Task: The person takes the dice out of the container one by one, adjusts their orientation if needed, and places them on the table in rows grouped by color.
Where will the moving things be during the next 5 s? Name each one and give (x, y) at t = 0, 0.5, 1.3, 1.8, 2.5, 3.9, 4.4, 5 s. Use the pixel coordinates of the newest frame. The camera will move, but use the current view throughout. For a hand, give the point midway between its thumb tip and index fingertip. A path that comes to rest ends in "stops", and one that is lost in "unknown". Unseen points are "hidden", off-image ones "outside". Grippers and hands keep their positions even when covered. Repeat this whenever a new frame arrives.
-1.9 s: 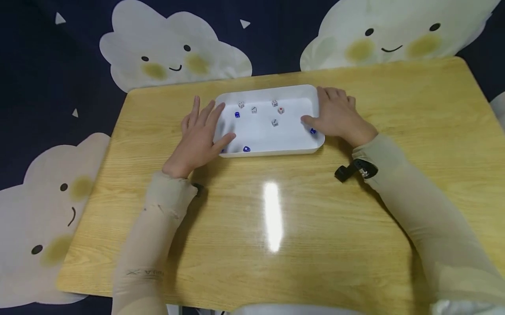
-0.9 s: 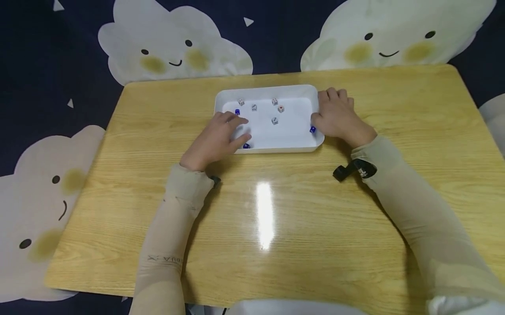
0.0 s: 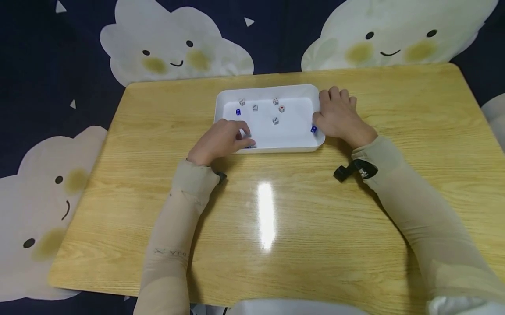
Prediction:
blue die: (249, 146) hidden hidden hidden hidden (200, 115) (199, 123) hidden
left hand: (254, 141) (254, 144) (252, 147) (251, 148) (250, 142) (204, 117) (204, 125) (204, 121)

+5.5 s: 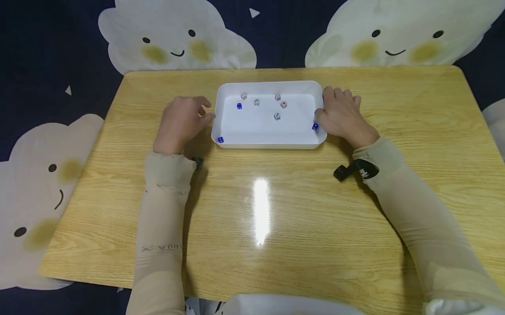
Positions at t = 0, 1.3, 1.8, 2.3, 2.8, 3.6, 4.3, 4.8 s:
blue die: (220, 140) hidden hidden hidden hidden hidden hidden (191, 119)
left hand: (214, 111) (229, 138) (228, 139) (230, 139) (229, 127) (214, 118) (200, 119) (196, 121)

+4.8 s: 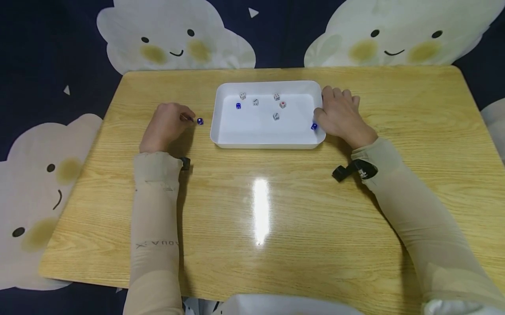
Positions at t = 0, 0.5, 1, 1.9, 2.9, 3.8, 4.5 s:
blue die: (314, 126) (314, 126) (314, 126) (314, 126) (314, 126) (311, 124) (304, 124)
left hand: (195, 121) (195, 120) (197, 123) (255, 114) (311, 121) (310, 128) (304, 125)

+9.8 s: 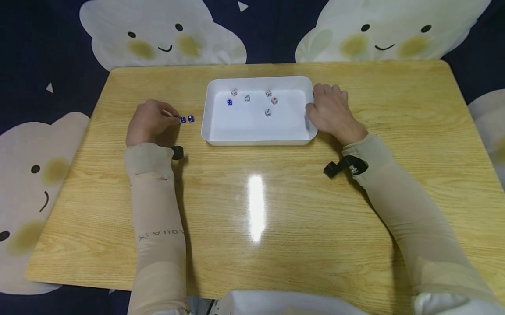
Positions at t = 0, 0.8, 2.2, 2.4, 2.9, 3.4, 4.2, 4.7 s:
left hand: (181, 119) (178, 112) (210, 94) (217, 95) (231, 100) (236, 104) (236, 111) (235, 110)

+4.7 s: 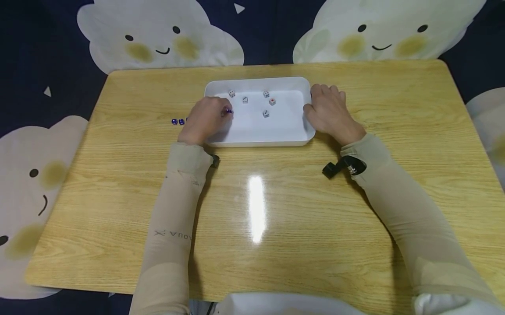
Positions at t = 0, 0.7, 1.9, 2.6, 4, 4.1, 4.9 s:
blue die: (229, 111) (223, 106) (199, 100) (184, 97) (169, 108) (169, 109) (167, 116)
left hand: (233, 112) (226, 108) (201, 100) (188, 98) (173, 108) (173, 108) (170, 117)

